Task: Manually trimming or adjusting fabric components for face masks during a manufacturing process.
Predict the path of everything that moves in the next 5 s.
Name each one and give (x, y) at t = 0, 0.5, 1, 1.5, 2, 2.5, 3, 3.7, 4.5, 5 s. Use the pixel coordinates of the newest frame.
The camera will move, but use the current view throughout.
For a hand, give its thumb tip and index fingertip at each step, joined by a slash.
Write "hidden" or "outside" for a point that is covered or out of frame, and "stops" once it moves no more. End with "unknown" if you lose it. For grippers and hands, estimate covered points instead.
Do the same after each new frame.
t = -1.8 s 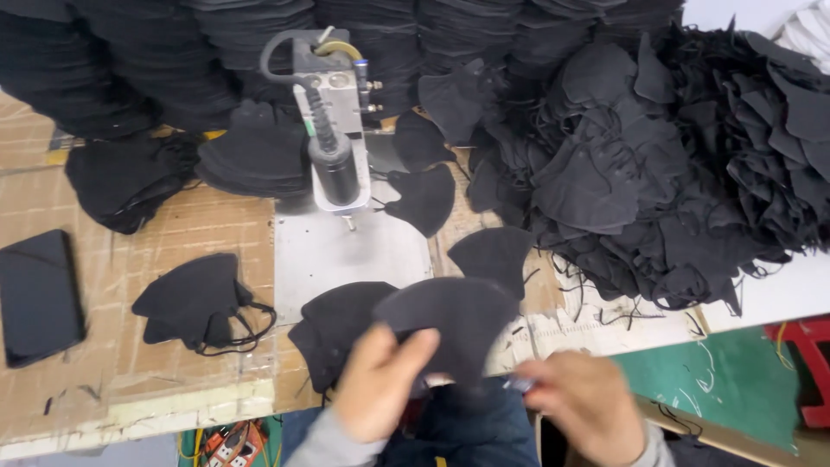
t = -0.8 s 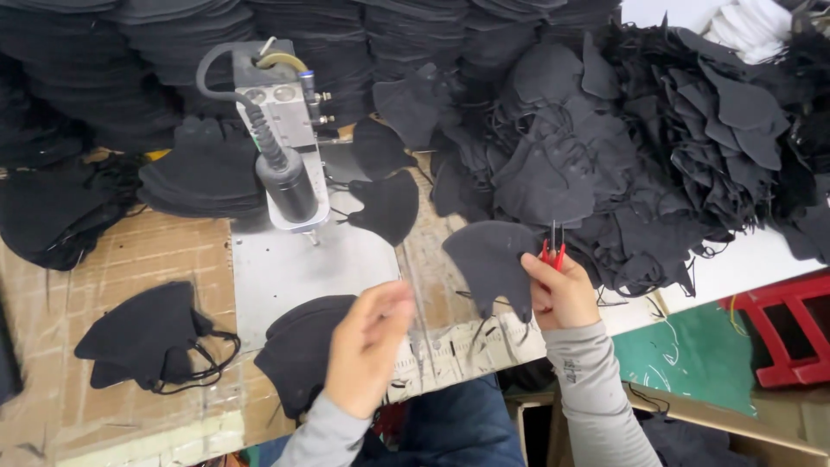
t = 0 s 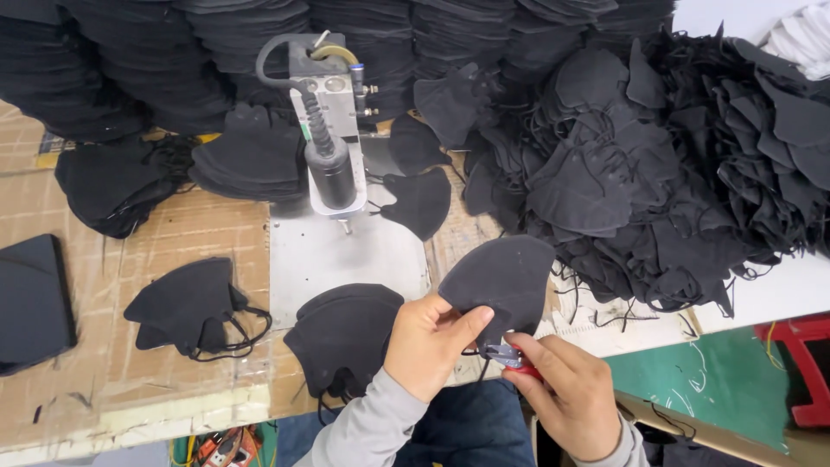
red-handled snips: (515, 359) (512, 385) (531, 369) (526, 372) (544, 372) (568, 228) (480, 297) (554, 260) (566, 336) (514, 359)
black fabric mask: (501, 283) (506, 302) (468, 306) (472, 307) (443, 285) (340, 331) stops
black fabric mask: hidden hidden hidden hidden hidden hidden (484, 263) (488, 273) (503, 272) (501, 285)
left hand: (485, 314)/(489, 307) (484, 328)/(492, 307) (448, 306)/(460, 291) (450, 310)/(459, 296) (420, 304)/(430, 283) (318, 352)/(274, 327) (422, 350)/(409, 312) (465, 278)/(451, 242) (483, 294)/(485, 292) (485, 316)/(490, 309)
right hand: (509, 375)/(512, 334) (511, 400)/(511, 364) (529, 386)/(531, 344) (529, 386)/(530, 350) (534, 387)/(521, 392) (589, 235)/(590, 202) (466, 299)/(482, 299) (530, 258)/(535, 254) (577, 335)/(566, 306) (510, 374)/(512, 337)

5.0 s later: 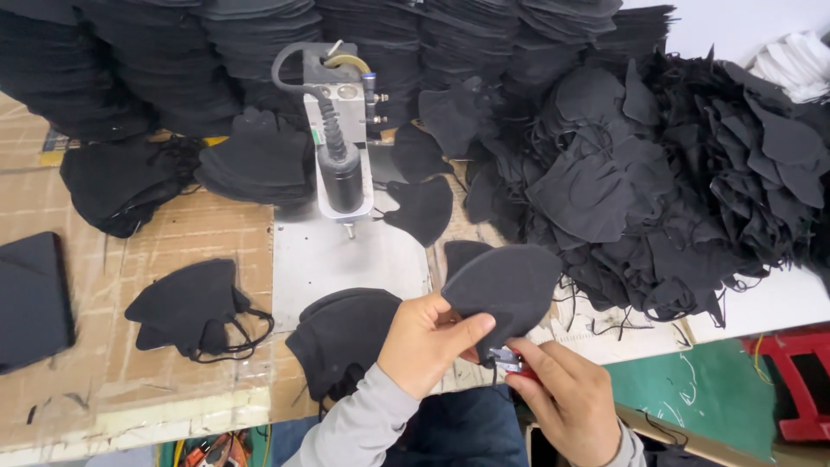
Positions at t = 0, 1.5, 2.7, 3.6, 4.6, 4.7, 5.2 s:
red-handled snips: (515, 362) (591, 365) (554, 288) (492, 364) (516, 368) (515, 366) (471, 234)
black fabric mask: (504, 288) (476, 314) (332, 332) (332, 332) (332, 332) (332, 332) hidden
black fabric mask: (463, 253) (463, 253) (478, 274) (473, 292) (451, 299) (454, 299) (362, 330)
left hand: (487, 319)/(491, 312) (440, 331)/(454, 297) (454, 313)/(451, 301) (462, 321)/(465, 315) (431, 310)/(440, 286) (431, 314)/(441, 289) (343, 339)/(310, 316)
right hand: (511, 377)/(513, 340) (562, 380)/(555, 347) (521, 296)/(533, 284) (485, 379)/(489, 341) (512, 385)/(514, 343) (509, 382)/(513, 340) (456, 235)/(474, 224)

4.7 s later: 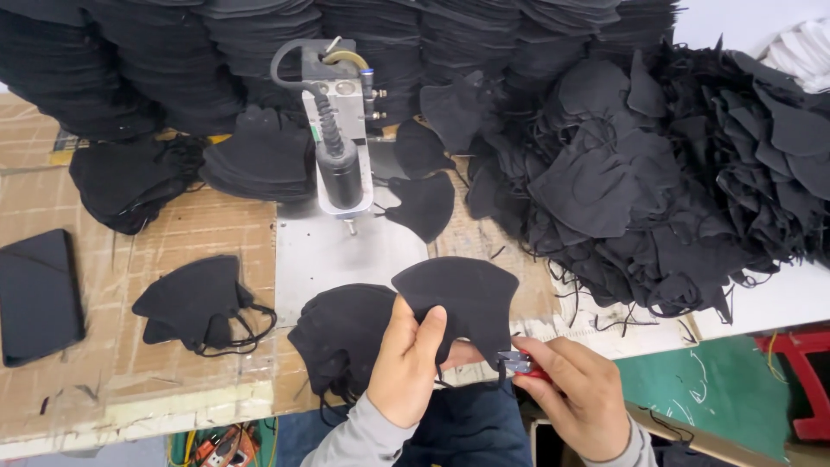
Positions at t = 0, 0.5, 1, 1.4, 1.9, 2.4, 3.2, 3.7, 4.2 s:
red-handled snips: (523, 365) (480, 232) (477, 212) (562, 305) (481, 342) (525, 353) (509, 349) (509, 357) (538, 365)
black fabric mask: (460, 297) (371, 327) (333, 332) stops
black fabric mask: (424, 205) (424, 205) (439, 219) (454, 264) (457, 271) (455, 287) (449, 293) (450, 301) (441, 293)
left hand: (438, 312)/(448, 287) (352, 336)/(319, 313) (377, 324)/(355, 283) (440, 289)/(427, 304) (455, 304)/(461, 307) (448, 302)/(455, 290) (429, 295)/(439, 285) (429, 308)/(442, 289) (426, 312)/(433, 287)
right hand: (517, 381)/(520, 338) (465, 232)/(482, 221) (458, 224)/(473, 207) (564, 296)/(551, 274) (473, 353)/(476, 317) (507, 377)/(503, 340) (501, 363)/(506, 322) (506, 369)/(509, 330) (503, 379)/(519, 349)

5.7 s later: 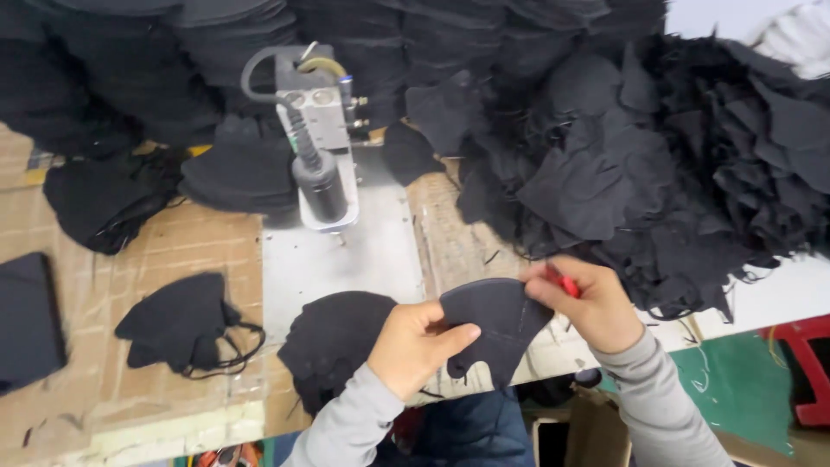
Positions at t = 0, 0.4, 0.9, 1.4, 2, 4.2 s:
red-handled snips: (564, 282) (500, 366) (485, 373) (521, 372) (510, 382) hidden
black fabric mask: (497, 320) (476, 292) (468, 298) (450, 301) (450, 302) (478, 314)
left hand: (474, 334)/(481, 315) (463, 310)/(465, 301) (460, 324)/(460, 313) (423, 310)/(430, 286) (418, 308)/(426, 287) (476, 346)/(465, 345)
right hand: (530, 296)/(523, 288) (497, 382)/(492, 347) (481, 386)/(482, 350) (518, 386)/(519, 345) (504, 398)/(505, 354) (584, 425)/(579, 392)

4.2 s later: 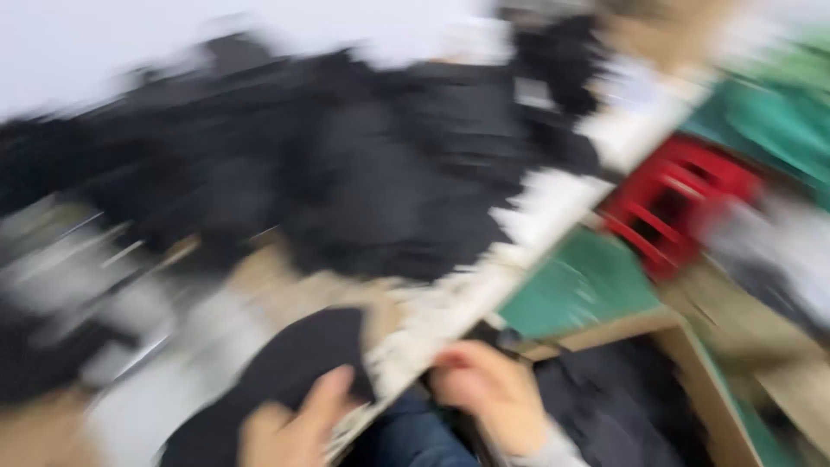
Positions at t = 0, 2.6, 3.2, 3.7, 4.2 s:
red-handled snips: hidden (414, 420) (418, 254) (434, 267) (410, 383)
black fabric mask: (311, 359) (289, 406) (283, 435) outside outside
black fabric mask: hidden hidden hidden (380, 333) (351, 335)
left hand: (341, 384)/(338, 389) (268, 413)/(242, 396) (290, 466)/(281, 448) (371, 367)/(366, 379) (364, 375)/(368, 388)
right hand: (448, 388)/(436, 364) (400, 435)/(393, 428) (431, 248)/(423, 244) (425, 280)/(413, 260) (414, 394)/(397, 360)

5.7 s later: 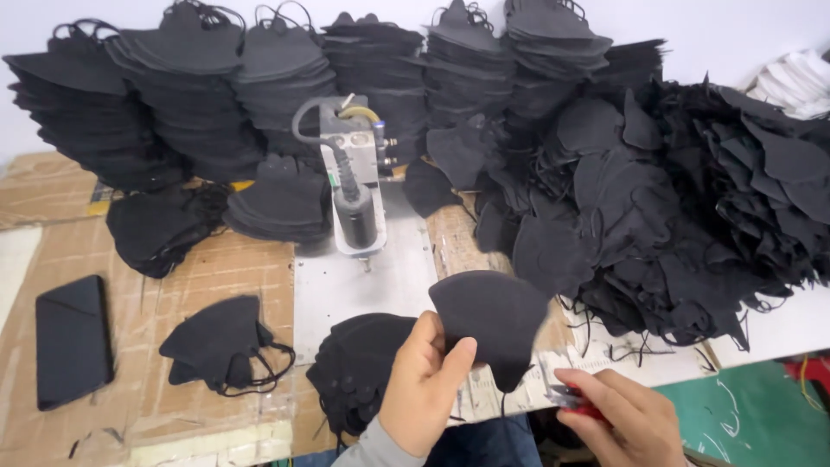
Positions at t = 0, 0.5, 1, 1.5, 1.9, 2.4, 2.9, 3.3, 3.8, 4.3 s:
red-handled snips: (576, 402) (532, 381) (528, 369) (540, 377) (522, 294) (614, 300) (521, 388) (511, 402) (557, 347) (529, 383)
black fabric mask: (493, 319) (472, 322) (471, 309) (439, 325) (384, 343) (360, 345) stops
black fabric mask: hidden hidden hidden hidden (545, 248) (540, 334) (492, 321) (492, 332) (476, 332) (462, 320)
left hand: (478, 345)/(472, 341) (452, 327)/(453, 322) (454, 316)/(454, 312) (425, 347)/(427, 340) (362, 360)/(328, 332) (502, 337)/(500, 294) (476, 323)/(480, 315) (476, 333)/(476, 335) (481, 363)/(490, 347) (436, 338)/(451, 308)
right hand: (561, 422)/(563, 376) (528, 394)/(530, 352) (523, 381)/(525, 341) (532, 395)/(531, 367) (526, 299)/(539, 284) (598, 315)/(595, 314) (515, 405)/(517, 363) (511, 413)/(513, 372) (530, 357)/(526, 357) (528, 395)/(526, 356)

